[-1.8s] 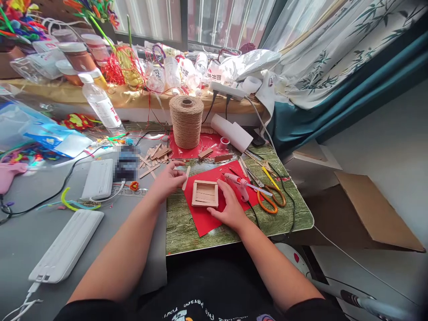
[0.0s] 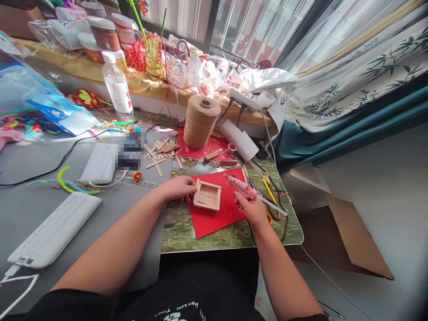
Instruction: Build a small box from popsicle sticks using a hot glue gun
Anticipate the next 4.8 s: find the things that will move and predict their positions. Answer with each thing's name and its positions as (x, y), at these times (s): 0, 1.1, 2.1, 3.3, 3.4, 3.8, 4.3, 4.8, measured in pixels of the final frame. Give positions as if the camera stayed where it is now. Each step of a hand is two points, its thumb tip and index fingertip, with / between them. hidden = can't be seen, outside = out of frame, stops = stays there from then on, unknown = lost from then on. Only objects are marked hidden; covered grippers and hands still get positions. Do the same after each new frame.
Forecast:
pink hot glue gun with glue stick: (245, 189) (219, 189) (220, 190) (219, 210) stops
right hand: (234, 191)/(232, 184) (210, 194)/(205, 186) (212, 196)/(207, 189) (212, 216)/(206, 210) (211, 215)/(205, 207) (210, 215)/(203, 203) (211, 215)/(205, 205) (212, 216)/(208, 207)

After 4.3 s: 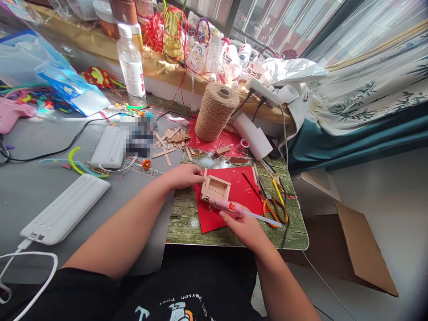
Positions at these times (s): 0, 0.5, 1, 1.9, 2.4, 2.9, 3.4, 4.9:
pink hot glue gun with glue stick: (230, 208) (231, 208) (250, 203) (259, 195) (256, 193) (254, 191) stops
right hand: (220, 212)/(214, 201) (222, 213)/(217, 203) (238, 205)/(234, 206) (249, 196)/(250, 192) unknown

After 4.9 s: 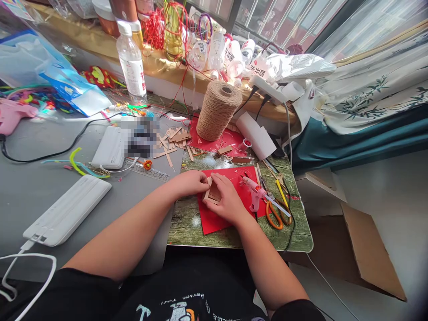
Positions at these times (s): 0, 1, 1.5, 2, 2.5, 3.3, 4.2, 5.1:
small square popsicle-stick box: (213, 192) (214, 191) (214, 190) (214, 190) (219, 192) (235, 186) (242, 194) (216, 187)
left hand: (208, 188)/(203, 189) (207, 189)/(204, 190) (207, 189)/(203, 190) (207, 188)/(204, 190) (211, 183)/(205, 185) (223, 187)/(226, 172) (221, 196)/(234, 174) (217, 174)/(213, 173)
right hand: (205, 201)/(209, 175) (205, 203)/(213, 170) (205, 201)/(210, 170) (205, 202)/(207, 175) (217, 202)/(234, 176) (235, 203)/(259, 181) (249, 212)/(258, 194) (226, 197)/(227, 186)

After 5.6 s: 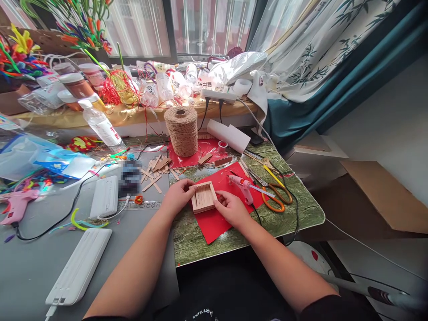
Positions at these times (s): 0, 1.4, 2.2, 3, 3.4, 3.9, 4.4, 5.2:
small square popsicle-stick box: (204, 197) (204, 197) (203, 196) (205, 195) (205, 195) (204, 188) stops
pink hot glue gun with glue stick: (243, 185) (243, 185) (243, 185) (243, 185) (243, 185) (244, 186) (245, 191) (241, 200)
wooden popsicle stick: hidden hidden (159, 164) (209, 203) (210, 199) (210, 194) (204, 190) (207, 192)
left hand: (197, 186)/(196, 187) (161, 186)/(161, 176) (175, 175)/(168, 166) (206, 208)/(204, 203) (203, 204)/(201, 207) (207, 198)/(203, 201) (202, 194)/(200, 197) (202, 194)/(199, 199)
right hand: (214, 201)/(213, 194) (219, 200)/(217, 196) (218, 201)/(216, 197) (217, 203)/(213, 199) (219, 203)/(215, 198) (246, 198)/(256, 187) (235, 194)/(232, 191) (230, 204)/(227, 200)

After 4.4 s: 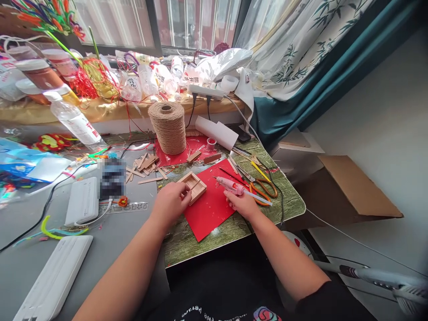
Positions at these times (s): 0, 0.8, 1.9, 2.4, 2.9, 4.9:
pink hot glue gun with glue stick: (233, 187) (228, 196) hidden (230, 194) (212, 209) (214, 209)
right hand: (223, 191)/(221, 188) (219, 201)/(217, 197) unknown

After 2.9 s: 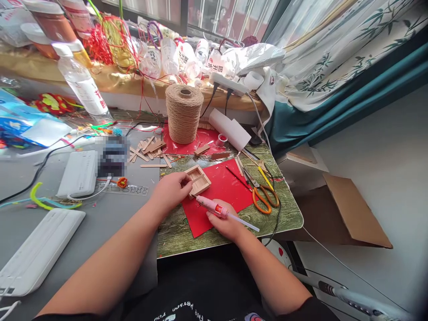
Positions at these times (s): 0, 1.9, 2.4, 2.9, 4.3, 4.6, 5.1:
pink hot glue gun with glue stick: (216, 208) (218, 208) (231, 198) (242, 188) stops
wooden popsicle stick: (196, 180) (195, 177) (196, 181) (202, 184) (205, 188) stops
left hand: (192, 183)/(191, 186) (190, 180)/(189, 183) (192, 183)/(191, 185) (198, 187)/(195, 190) (198, 198)/(204, 195) (194, 198)/(198, 196) (195, 196)/(198, 193)

